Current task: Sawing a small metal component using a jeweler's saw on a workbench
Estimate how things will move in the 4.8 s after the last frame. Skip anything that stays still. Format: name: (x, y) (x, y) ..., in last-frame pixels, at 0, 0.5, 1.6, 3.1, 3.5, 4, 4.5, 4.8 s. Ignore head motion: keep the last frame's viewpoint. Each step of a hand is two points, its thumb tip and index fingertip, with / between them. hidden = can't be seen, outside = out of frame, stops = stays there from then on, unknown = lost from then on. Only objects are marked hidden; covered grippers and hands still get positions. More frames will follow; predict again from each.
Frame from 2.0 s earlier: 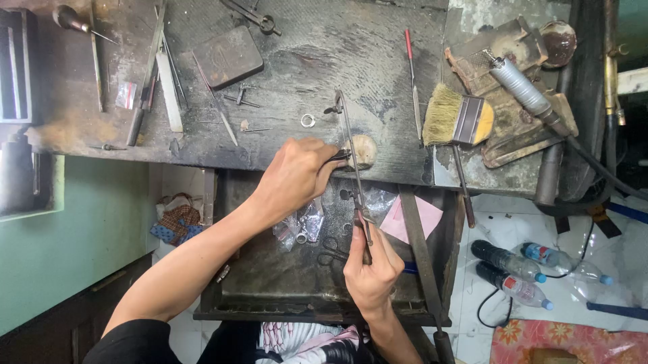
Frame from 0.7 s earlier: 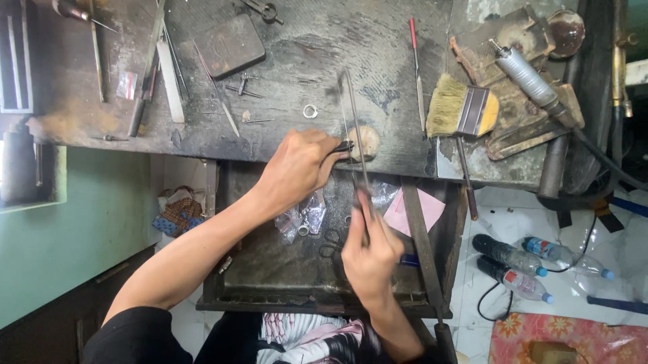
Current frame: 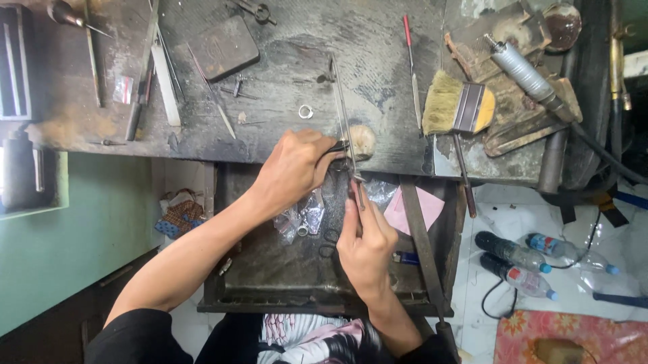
jeweler's saw: (346, 131) (354, 176) (350, 149) (347, 166) (356, 179) (345, 130) (355, 177) (351, 176)
left hand: (338, 155)/(337, 150) (337, 154)/(329, 153) (343, 153)/(328, 154) (339, 152)/(325, 155) (342, 155)/(329, 156) (342, 151)/(326, 159) (341, 153)/(326, 157) (336, 157)/(335, 150)
right hand: (353, 200)/(352, 184) (358, 248)/(362, 229) (351, 220)/(356, 201) (350, 234)/(358, 208) (357, 251)/(361, 231) (345, 206)/(351, 185) (353, 246)/(358, 227) (356, 248)/(358, 233)

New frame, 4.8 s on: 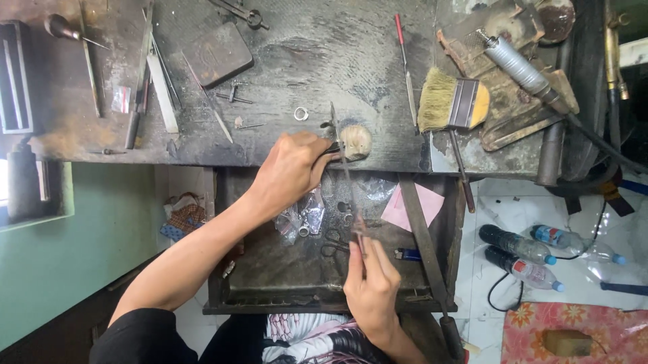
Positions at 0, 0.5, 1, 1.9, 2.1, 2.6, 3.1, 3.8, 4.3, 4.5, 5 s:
jeweler's saw: (347, 176) (379, 146) (403, 120) (401, 122) (401, 122) (401, 122) (416, 127) (335, 169) (384, 167) (408, 164) (400, 163)
small dark pliers: (330, 149) (330, 148) (324, 160) (340, 192) (337, 195) (203, 98) (149, 93) (268, 186) (170, 111) (257, 144) (331, 149)
small silver metal component: (341, 146) (340, 144) (343, 153) (353, 184) (349, 185) (203, 84) (233, 118) (277, 168) (172, 97) (223, 112) (340, 145)
white wax stick: (162, 93) (162, 93) (162, 93) (162, 93) (162, 93) (162, 93) (154, 78) (297, 185) (185, 98) (170, 106) (170, 106)
left hand: (333, 157)/(331, 150) (333, 156)/(332, 150) (335, 175)/(336, 171) (339, 199)/(345, 202) (337, 202)/(343, 202) (218, 105)/(209, 108) (167, 99)/(149, 98) (298, 194)/(300, 200) (191, 111)/(163, 107) (282, 147)/(272, 138) (340, 155)/(320, 162)
right hand: (355, 247)/(356, 232) (372, 228)/(371, 211) (418, 177)/(424, 160) (356, 199)/(358, 197) (351, 201)/(355, 196) (431, 186)/(451, 175) (417, 199)/(430, 176) (342, 231)/(341, 217) (369, 233)/(370, 218) (382, 233)/(407, 204) (376, 240)/(384, 215)

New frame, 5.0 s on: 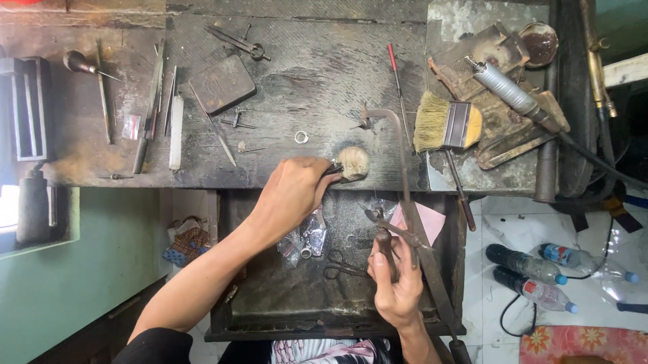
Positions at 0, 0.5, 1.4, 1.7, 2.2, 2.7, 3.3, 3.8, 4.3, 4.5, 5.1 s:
jeweler's saw: (397, 182) (343, 182) (338, 166) (335, 152) (348, 192) (337, 150) (337, 147) (347, 190) (335, 149) (348, 188) (348, 194)
left hand: (339, 176)/(319, 183) (339, 173)/(321, 184) (337, 174)/(321, 184) (337, 173)/(321, 180) (336, 175)/(321, 182) (337, 173)/(321, 183) (333, 177)/(332, 170) (334, 178)/(331, 172) (331, 178)/(329, 173) (338, 175)/(320, 182) (337, 175)/(320, 181)
right hand: (377, 259)/(385, 234) (358, 238)/(361, 222) (348, 225)/(354, 207) (348, 219)/(353, 202) (358, 257)/(357, 251) (345, 218)/(346, 207) (348, 210)/(342, 198) (359, 243)/(354, 224) (353, 215)/(349, 195) (359, 250)/(361, 230) (357, 256)/(364, 231)

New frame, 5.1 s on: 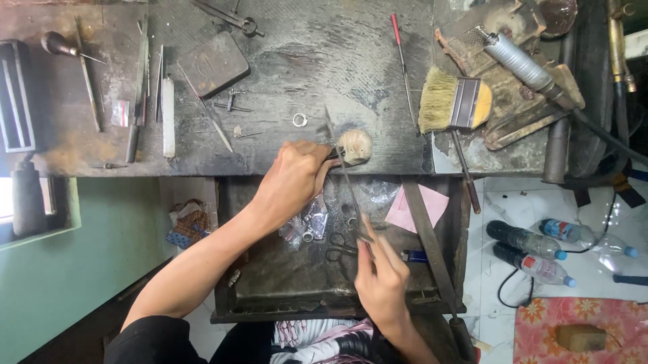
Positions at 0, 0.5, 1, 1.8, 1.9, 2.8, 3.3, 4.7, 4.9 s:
jeweler's saw: (348, 182) (335, 139) (347, 183) (342, 160) (340, 153) (343, 159) (346, 184) (349, 186) (342, 163)
left hand: (338, 160)/(320, 166) (334, 163)/(331, 153) (333, 163)/(331, 154) (338, 159)/(318, 170) (339, 158)/(319, 169) (335, 163)/(332, 157) (334, 164)/(329, 157) (337, 162)/(320, 166) (338, 161)/(318, 169)
right hand: (358, 243)/(365, 219) (350, 202)/(344, 190) (362, 237)/(359, 214) (349, 215)/(355, 192) (348, 213)/(354, 191) (351, 216)/(343, 217) (355, 235)/(352, 215) (356, 242)/(365, 225) (349, 225)/(354, 201)

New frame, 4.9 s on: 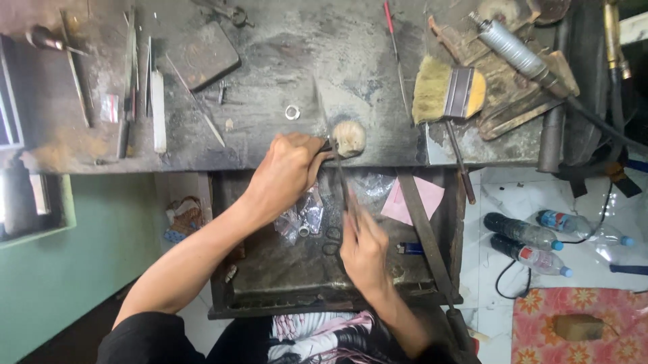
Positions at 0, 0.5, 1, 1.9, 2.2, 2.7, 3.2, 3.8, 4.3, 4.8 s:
jeweler's saw: (335, 154) (340, 166) (339, 162) (337, 150) (336, 144) (341, 177) (336, 150) (333, 145) (387, 128) (389, 118)
small dark pliers: (325, 146) (324, 146) (325, 146) (326, 149) (325, 146) (325, 147) (325, 145) (325, 146) (325, 145) (305, 161)
small silver metal component: (334, 142) (333, 142) (334, 142) (335, 144) (333, 141) (334, 143) (333, 141) (333, 141) (333, 140) (323, 150)
left hand: (331, 152)/(311, 161) (329, 155)/(321, 154) (328, 155)/(323, 150) (332, 156)/(312, 164) (331, 153)/(312, 159) (326, 156)/(324, 152) (326, 157)/(322, 152) (325, 156)/(319, 154) (325, 158)/(323, 151) (320, 171)/(317, 167)
right hand: (343, 216)/(348, 193) (352, 220)/(343, 211) (345, 218)/(337, 217) (344, 213)/(345, 200) (342, 209)/(345, 193) (351, 230)/(342, 226) (347, 213)/(336, 211) (343, 204)/(334, 209) (405, 187)/(409, 168) (416, 171)/(419, 154)

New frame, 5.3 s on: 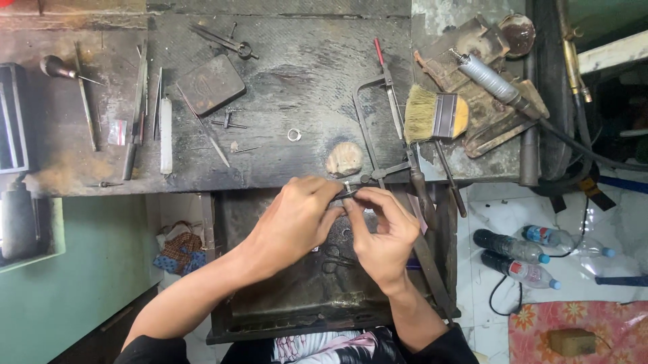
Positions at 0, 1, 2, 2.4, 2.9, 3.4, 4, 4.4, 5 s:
jeweler's saw: (390, 136) (390, 136) (390, 136) (390, 136) (387, 153) (332, 187) (382, 178) (398, 173) (375, 182)
small dark pliers: (339, 194) (340, 195) (261, 157) (149, 133) (247, 196) (264, 200) (196, 152) (318, 168) (316, 169)
small silver metal component: (348, 187) (351, 187) (270, 148) (151, 123) (255, 178) (272, 179) (307, 169) (328, 163) (326, 163)
white wax stick: (165, 136) (165, 136) (165, 136) (162, 129) (279, 180) (297, 193) (160, 132) (168, 136) (168, 136)
left hand: (339, 215)/(341, 197) (339, 204)/(348, 194) (266, 168)/(274, 161) (182, 146)/(151, 137) (275, 206)/(279, 199) (296, 204)/(299, 205) (223, 141)/(201, 137) (325, 176)/(306, 174) (324, 174)/(309, 181)
right hand: (349, 197)/(355, 196) (359, 198)/(352, 197) (385, 215)/(389, 207) (412, 202)/(435, 186) (377, 225)/(375, 207) (347, 245)/(344, 228) (375, 241)/(376, 222) (386, 239)/(386, 224) (372, 249)/(386, 218)

